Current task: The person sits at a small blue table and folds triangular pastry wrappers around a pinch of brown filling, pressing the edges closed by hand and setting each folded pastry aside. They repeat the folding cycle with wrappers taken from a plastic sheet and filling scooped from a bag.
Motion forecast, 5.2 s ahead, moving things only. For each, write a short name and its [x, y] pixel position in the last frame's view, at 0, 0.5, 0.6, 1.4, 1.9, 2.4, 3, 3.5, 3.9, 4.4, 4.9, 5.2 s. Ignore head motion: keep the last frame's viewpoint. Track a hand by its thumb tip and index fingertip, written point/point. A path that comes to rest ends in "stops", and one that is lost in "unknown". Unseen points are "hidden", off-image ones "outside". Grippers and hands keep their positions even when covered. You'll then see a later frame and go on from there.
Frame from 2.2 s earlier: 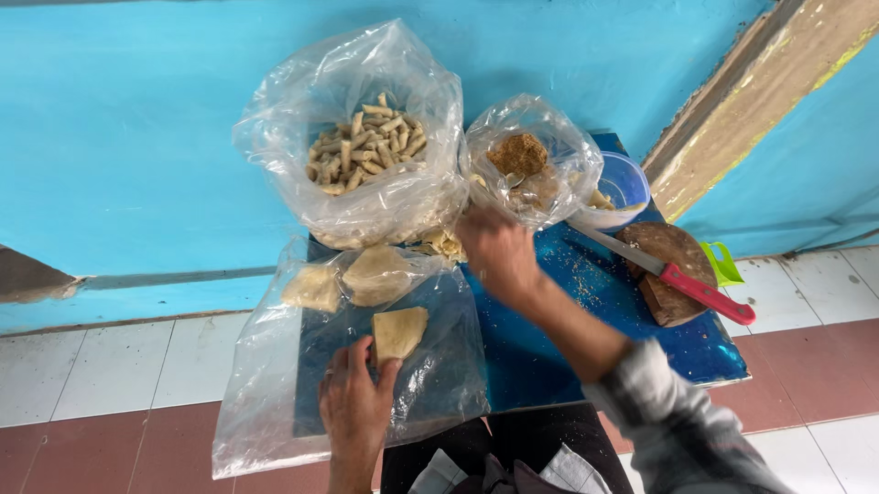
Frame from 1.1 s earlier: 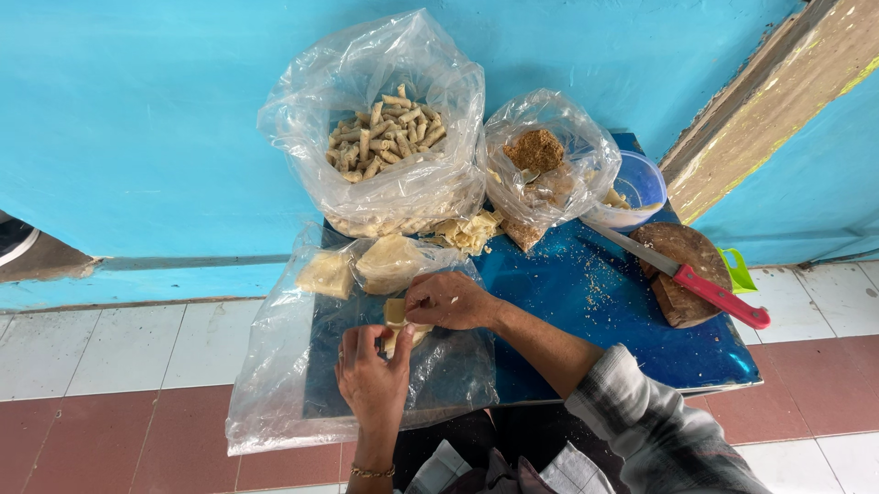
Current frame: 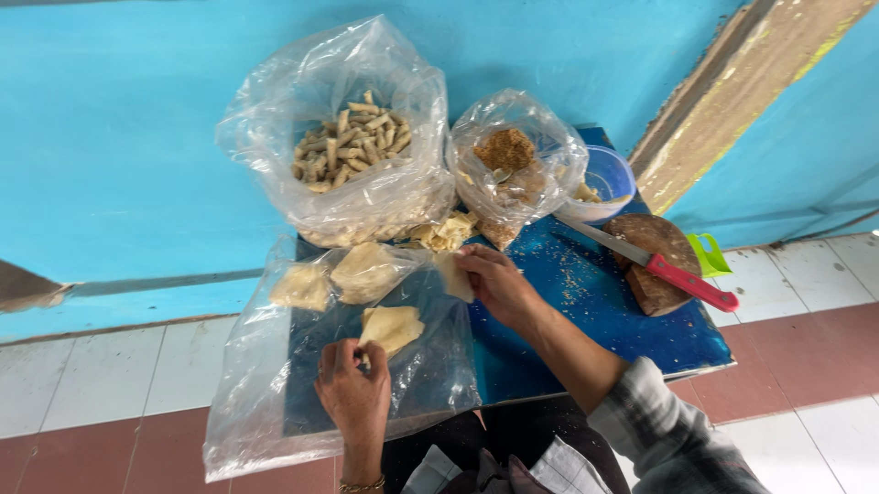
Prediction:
pale pastry wrapper: [455, 276] [520, 332] [519, 353] [512, 352] stops
left hand: [369, 346]/[364, 350] [494, 353]/[472, 308] [510, 348]/[502, 311] [490, 388]/[490, 363] [489, 392]/[487, 370] [489, 396]/[489, 371] [488, 393]/[489, 368] [489, 391]/[491, 364] stops
right hand: [462, 257]/[458, 255] [514, 327]/[509, 326] [515, 336]/[511, 335] [557, 353]/[530, 328] [579, 183]/[576, 178] [566, 187]/[578, 162] [574, 175]/[574, 161] [607, 180]/[595, 162] [525, 345]/[498, 330] [535, 343]/[502, 326] [540, 357]/[507, 340] [557, 234]/[551, 213]

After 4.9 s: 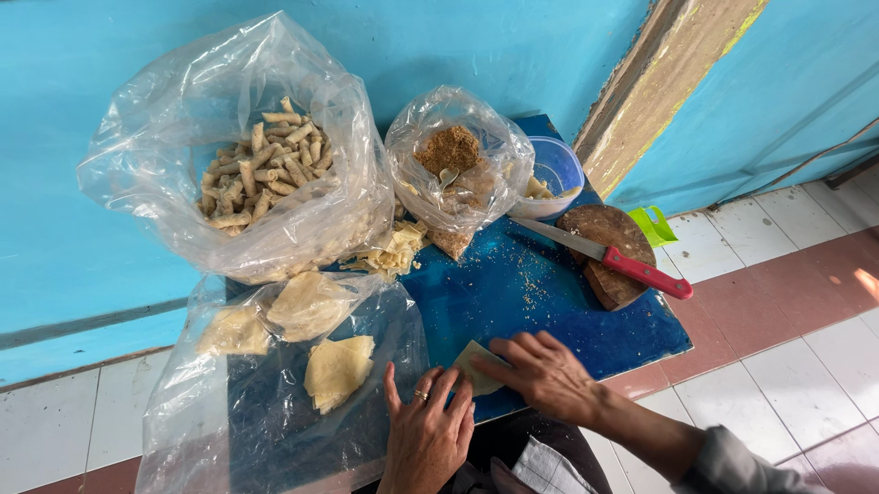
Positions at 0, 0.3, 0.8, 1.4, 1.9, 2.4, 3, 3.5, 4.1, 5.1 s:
small metal spoon: [448, 177] [448, 177] hidden hidden [451, 158] [426, 162] [444, 161] [483, 302] [471, 364] [445, 165]
left hand: [470, 407]/[466, 381] [468, 407]/[467, 380] [471, 408]/[468, 387] [473, 408]/[470, 386] [466, 408]/[465, 383] [468, 406]/[466, 386] [468, 403]/[465, 384] [461, 386]/[462, 380] [465, 378]/[459, 353] [461, 377]/[468, 372]
right hand: [510, 366]/[475, 354] [514, 238]/[506, 217] [445, 178]/[452, 168] [439, 172]/[435, 181] [468, 166]/[462, 166] [433, 155]/[429, 154] [448, 161]/[451, 162] [520, 310]/[508, 304] [523, 379]/[505, 368] [468, 169]/[449, 160]

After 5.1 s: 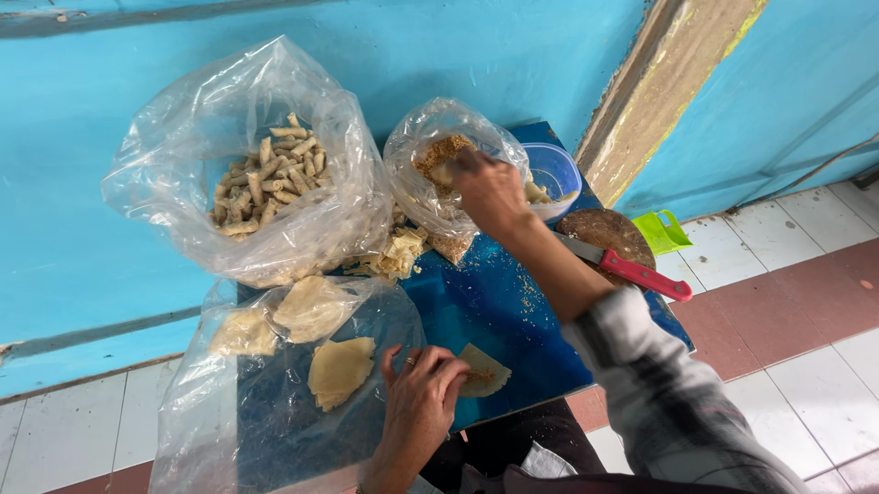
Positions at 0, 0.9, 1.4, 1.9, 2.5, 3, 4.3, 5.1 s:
pale pastry wrapper: [481, 372] [473, 373] [473, 369] [470, 366] [467, 361] [464, 360] [470, 360] [472, 356]
left hand: [460, 378]/[467, 373] [451, 379]/[444, 378] [473, 386]/[465, 377] [469, 403]/[467, 388] [458, 375]/[458, 374] [465, 370]/[458, 366] [460, 372]/[463, 360] [465, 364]/[466, 350]
right hand: [467, 177]/[449, 168] [497, 378]/[503, 368] [483, 395]/[485, 369] [483, 406]/[479, 377] [474, 372]/[470, 355] [472, 372]/[475, 362] [476, 366]/[481, 352] [483, 359]/[480, 353]

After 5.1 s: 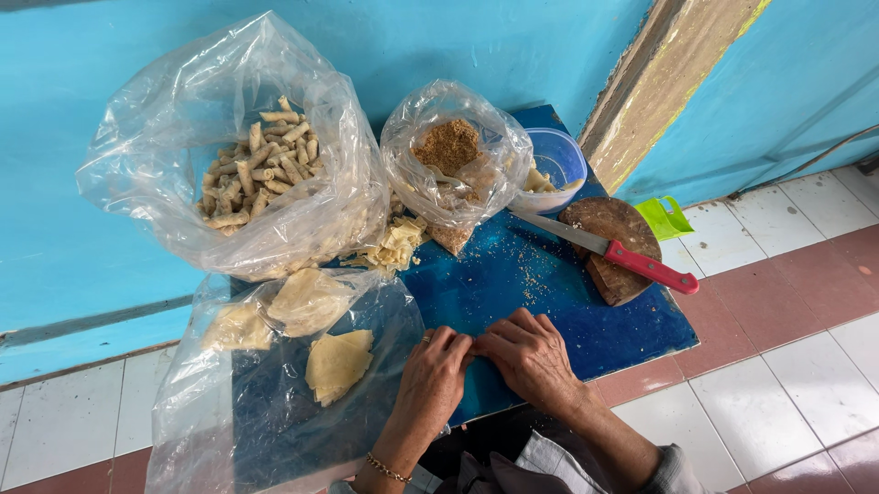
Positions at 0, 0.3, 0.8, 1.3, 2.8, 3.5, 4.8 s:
pale pastry wrapper: [472, 349] [473, 344] [445, 352] hidden hidden hidden hidden
left hand: [465, 357]/[467, 342] [469, 354]/[468, 331] [433, 350]/[434, 355] [343, 389]/[323, 374] [458, 388]/[458, 371] [466, 383]/[445, 354] [464, 379]/[445, 356]
right hand: [484, 352]/[481, 346] [488, 350]/[480, 337] [464, 353]/[457, 337] [321, 331]/[303, 329] [534, 297]/[508, 280] [517, 180]/[522, 135] [498, 339]/[462, 324]

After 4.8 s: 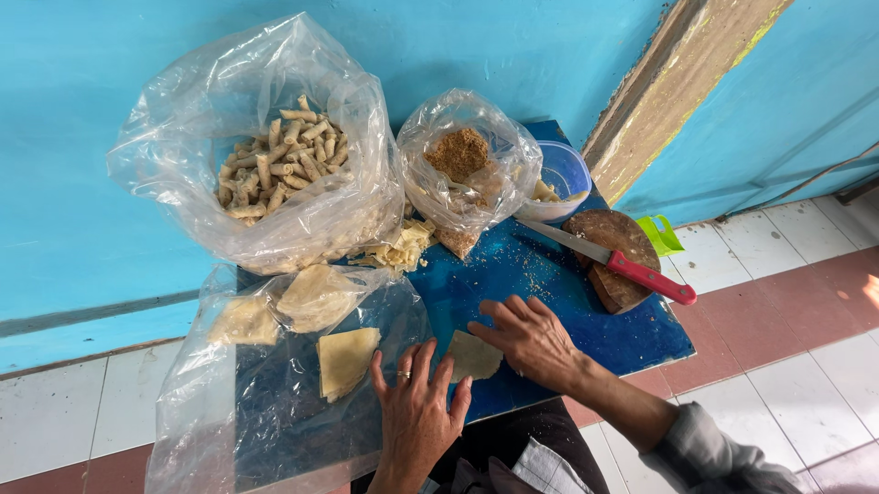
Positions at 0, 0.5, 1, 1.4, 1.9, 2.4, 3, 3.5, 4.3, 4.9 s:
small metal spoon: hidden hidden hidden hidden [450, 171] [450, 169] [440, 159] [485, 250] [476, 350] hidden
left hand: [467, 382]/[447, 358] [465, 382]/[447, 358] [463, 382]/[446, 363] [460, 385]/[447, 370] [448, 385]/[441, 367] [443, 385]/[432, 362] [451, 377]/[445, 371] [446, 376]/[436, 353] [445, 375]/[436, 359] [471, 383]/[464, 354]
right hand: [499, 345]/[465, 328] [501, 348]/[461, 330] [462, 178]/[458, 178] [457, 169]/[457, 169] [458, 166]/[468, 167] [469, 166]/[468, 163] [453, 155]/[456, 154] [511, 252]/[509, 256] [519, 359]/[503, 342] [482, 225]/[465, 197]

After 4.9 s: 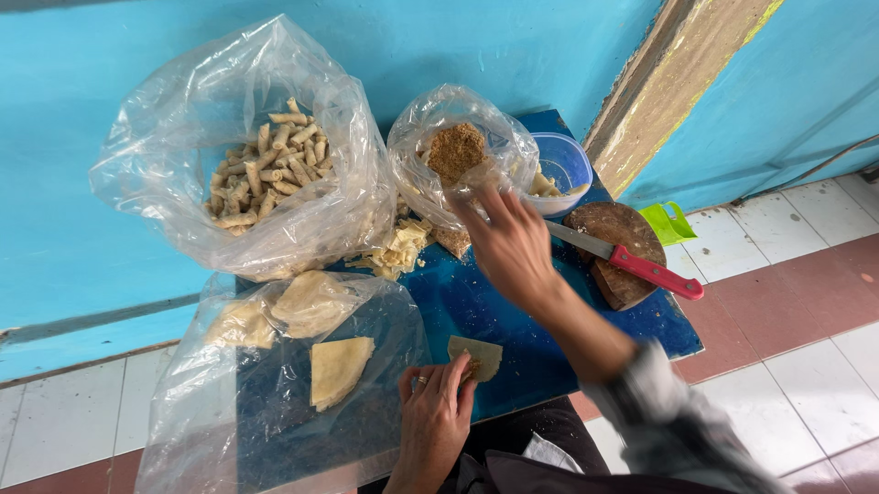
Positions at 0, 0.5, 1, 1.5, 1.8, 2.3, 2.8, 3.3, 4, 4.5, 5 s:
pale pastry wrapper: [475, 358] [470, 360] [466, 358] [459, 352] [458, 351] [457, 351] [457, 349] [456, 344] [453, 337] [429, 341] hidden
left hand: [472, 383]/[464, 354] [458, 388]/[455, 358] [465, 386]/[460, 357] [465, 376]/[459, 364] [455, 359]/[450, 357] [458, 363]/[455, 358] [459, 362]/[455, 353] [456, 355]/[451, 343] [451, 348]/[448, 326] [393, 370]/[396, 366] [342, 381]/[326, 382]
right hand: [478, 224]/[460, 196] [491, 356]/[498, 347] [480, 382]/[481, 358] [469, 364]/[467, 354] [471, 362]/[463, 348] [461, 360]/[468, 344] [461, 349]/[463, 339] [462, 346]/[461, 341] [473, 341]/[460, 330] [445, 345]/[438, 330] [352, 370]/[338, 357]

